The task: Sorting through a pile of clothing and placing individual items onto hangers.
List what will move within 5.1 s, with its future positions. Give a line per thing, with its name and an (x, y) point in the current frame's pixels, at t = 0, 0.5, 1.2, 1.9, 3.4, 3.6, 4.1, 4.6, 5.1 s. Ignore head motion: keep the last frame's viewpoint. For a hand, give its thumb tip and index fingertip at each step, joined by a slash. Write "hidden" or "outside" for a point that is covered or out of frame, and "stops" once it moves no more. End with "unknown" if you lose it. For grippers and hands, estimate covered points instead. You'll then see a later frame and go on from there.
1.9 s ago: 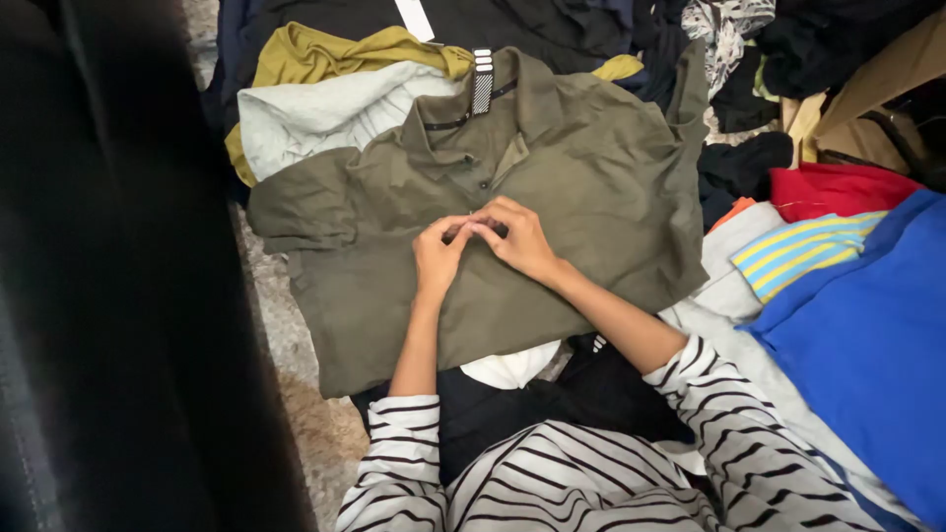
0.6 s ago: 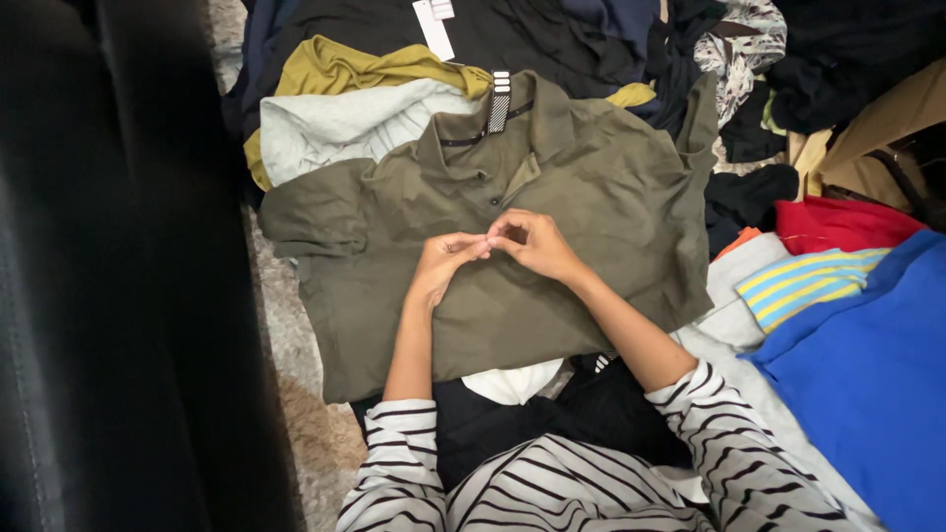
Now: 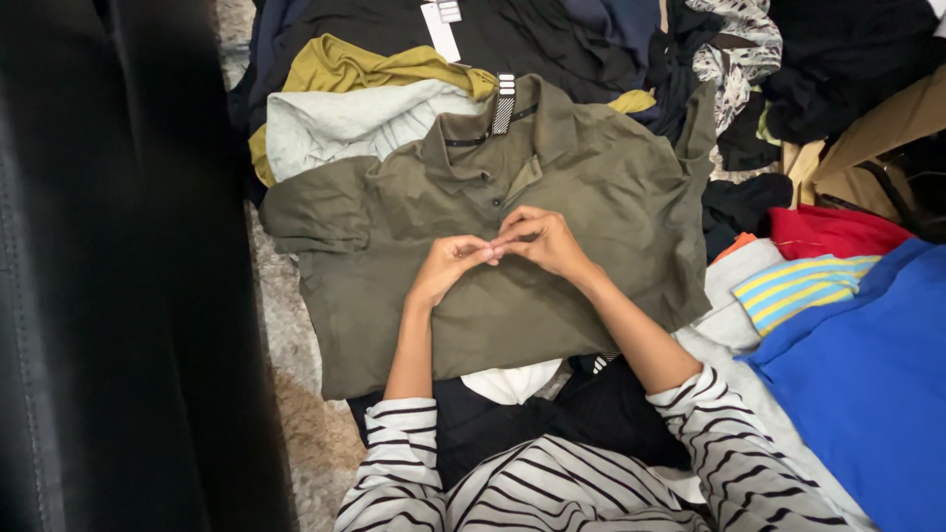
black plastic hanger with metal hook: hidden hidden hidden hidden hidden hidden hidden outside (804, 154)
bunch of black hangers: hidden hidden hidden hidden outside outside outside (907, 113) (772, 146)
left hand: (495, 252)/(497, 244) (497, 263)/(499, 252) (474, 233)/(480, 223) (477, 234)/(479, 221) (699, 259)/(703, 260) (691, 261)/(696, 262) (839, 222)/(851, 223) (861, 173)/(840, 102) (651, 216)/(647, 183)
right hand: (495, 253)/(495, 242) (498, 263)/(495, 255) (530, 286)/(524, 286) (554, 164)/(547, 154) outside outside outside outside (779, 166)/(819, 140)

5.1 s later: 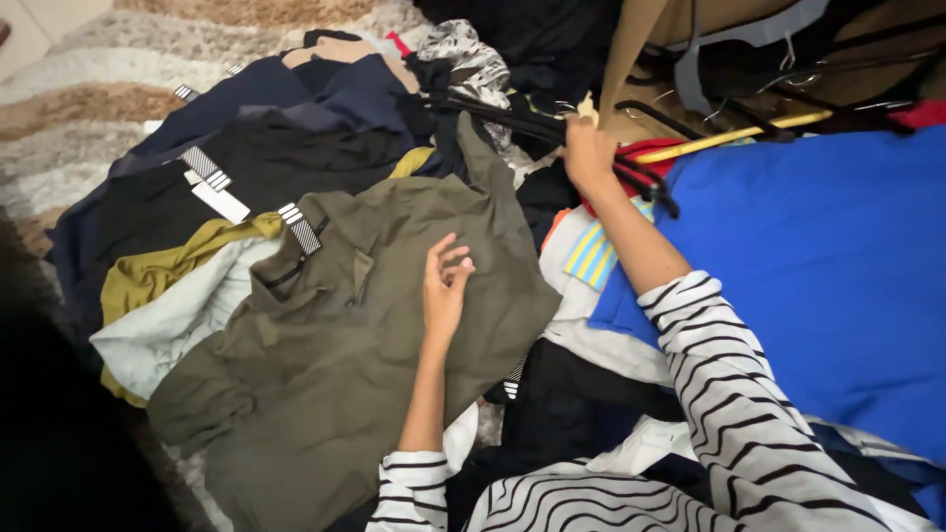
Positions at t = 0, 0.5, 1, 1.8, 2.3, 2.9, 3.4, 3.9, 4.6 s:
olive green polo shirt: (370, 325) (370, 325) (370, 325) (370, 325) (370, 325) (370, 325) (377, 336) (365, 344) (372, 337)
black plastic hanger with metal hook: (569, 136) (557, 118) (439, 208) (395, 254) (412, 242) (380, 277) (393, 247) (338, 269) (312, 284)
left hand: (468, 262)/(450, 237) (475, 256)/(469, 234) (365, 283)/(405, 261) (418, 318)/(385, 278) (381, 306)/(360, 281) (281, 321)/(253, 295) (278, 326)/(236, 302) (299, 321)/(254, 290) (284, 317)/(257, 306)
right hand: (559, 155)/(571, 121) (553, 128)/(559, 110) (469, 215)/(446, 189) (403, 273)/(387, 240) (407, 274)/(401, 226) (403, 299)/(384, 282) (420, 263)/(409, 254) (365, 280)/(353, 272) (308, 303)/(300, 298)

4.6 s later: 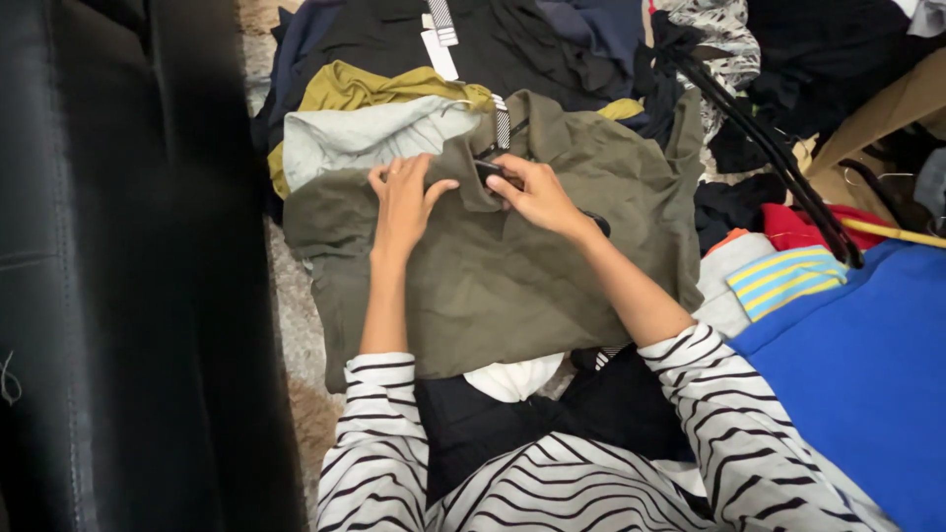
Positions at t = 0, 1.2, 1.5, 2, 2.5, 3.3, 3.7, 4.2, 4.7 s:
black plastic hanger with metal hook: (491, 170) (468, 147) stops
left hand: (456, 185)/(437, 163) (438, 165)/(416, 151) (429, 161)/(398, 123) (483, 208)/(481, 202) (493, 207)/(485, 192) (495, 204)/(492, 201) (488, 202)/(486, 207) (498, 217)/(496, 211) (490, 207)/(486, 200)
right hand: (489, 183)/(484, 174) (548, 146)/(553, 101) (529, 178)/(520, 151) (500, 206)/(501, 195) (500, 199)/(505, 198) (505, 204)/(508, 205) (523, 204)/(528, 199) (499, 203)/(507, 201) (502, 202)/(509, 203)

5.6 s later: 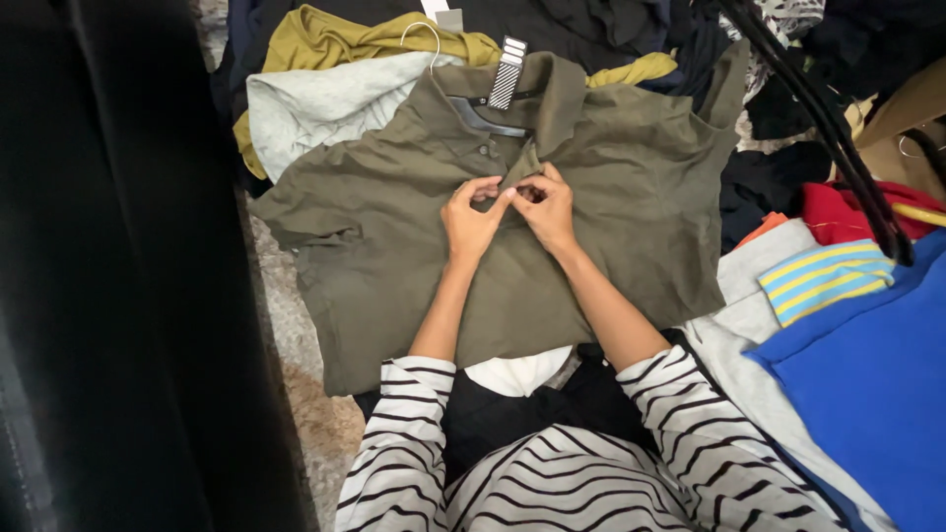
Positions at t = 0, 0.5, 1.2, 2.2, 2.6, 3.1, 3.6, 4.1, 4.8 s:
left hand: (512, 192)/(499, 180) (495, 182)/(493, 177) (487, 177)/(474, 159) (494, 155)/(491, 152) (495, 168)/(490, 160) (500, 180)/(497, 175) (496, 186)/(492, 179) (498, 188)/(495, 179) (504, 203)/(499, 184)
right hand: (509, 190)/(514, 186) (507, 185)/(511, 180) (517, 182)/(524, 174) (503, 166)/(510, 162) (500, 178)/(511, 171) (503, 192)/(513, 189) (512, 192)/(513, 192) (512, 195)/(516, 195) (503, 195)/(511, 188)

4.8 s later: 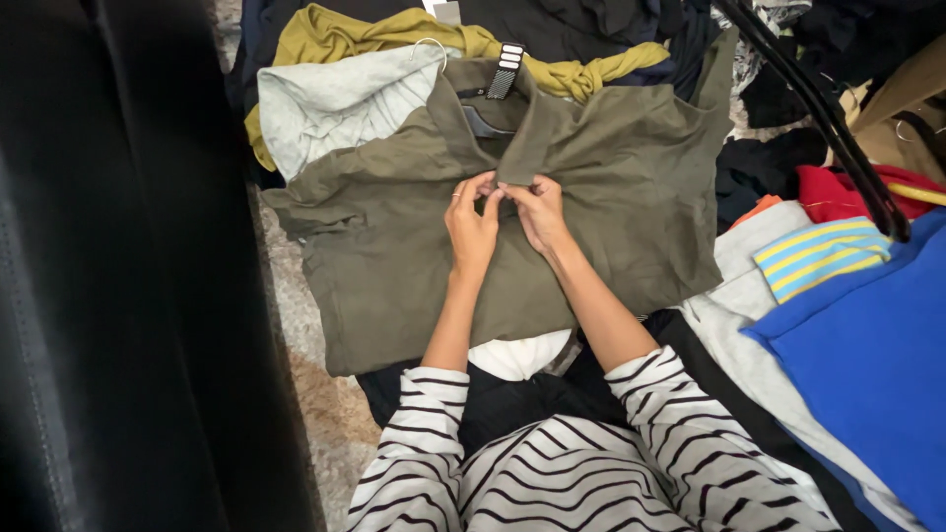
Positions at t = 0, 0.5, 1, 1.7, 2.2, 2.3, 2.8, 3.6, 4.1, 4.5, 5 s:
black plastic hanger with metal hook: (476, 121) (476, 121) (476, 121) (476, 121) (471, 104) (475, 86) (480, 47) (489, 53) (489, 53) (489, 53) (517, 72)
left hand: (497, 193)/(492, 174) (488, 183)/(487, 176) (491, 178)/(490, 174) (372, 143)/(359, 138) (351, 147)/(350, 151) (333, 141)/(334, 148) (354, 141)/(330, 123) (427, 155)/(408, 114) (390, 118)/(377, 99) (388, 116)/(375, 106) (362, 129)/(346, 109)
right hand: (497, 186)/(504, 179) (497, 186)/(506, 186) (500, 181)/(505, 180) (521, 95)/(520, 89) (472, 118)/(477, 92) (484, 90)/(491, 64) (505, 34)/outside (509, 249)/(496, 219) (537, 264)/(546, 252) (576, 148)/(575, 115) (611, 116)/(624, 103)

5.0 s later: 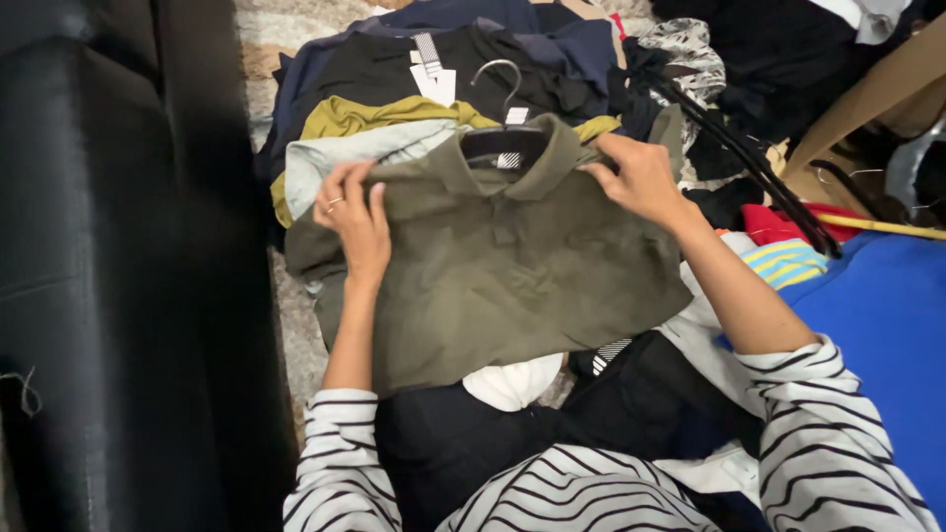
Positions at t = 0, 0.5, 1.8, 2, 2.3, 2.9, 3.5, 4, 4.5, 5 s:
olive green polo shirt: (503, 259) (508, 226) (500, 207) (517, 207) (564, 210) (767, 252) outside outside outside outside
black plastic hanger with metal hook: (506, 142) (566, 63) (601, 81) (646, 82) (740, 86) outside hidden hidden hidden hidden
left hand: (382, 183)/(370, 167) (417, 300)/(407, 287) (386, 270)/(365, 256) (367, 265)/(348, 244) (392, 259)/(382, 230) (574, 280)/(577, 226) (757, 273)/(742, 238) (923, 265)/outside (804, 282)/(796, 239) (772, 283)/(777, 265)
right hand: (584, 168)/(593, 157) (625, 125)/(637, 117) (648, 158)/(650, 143) (693, 174)/(701, 158) (792, 207)/(798, 192) outside outside outside outside outside

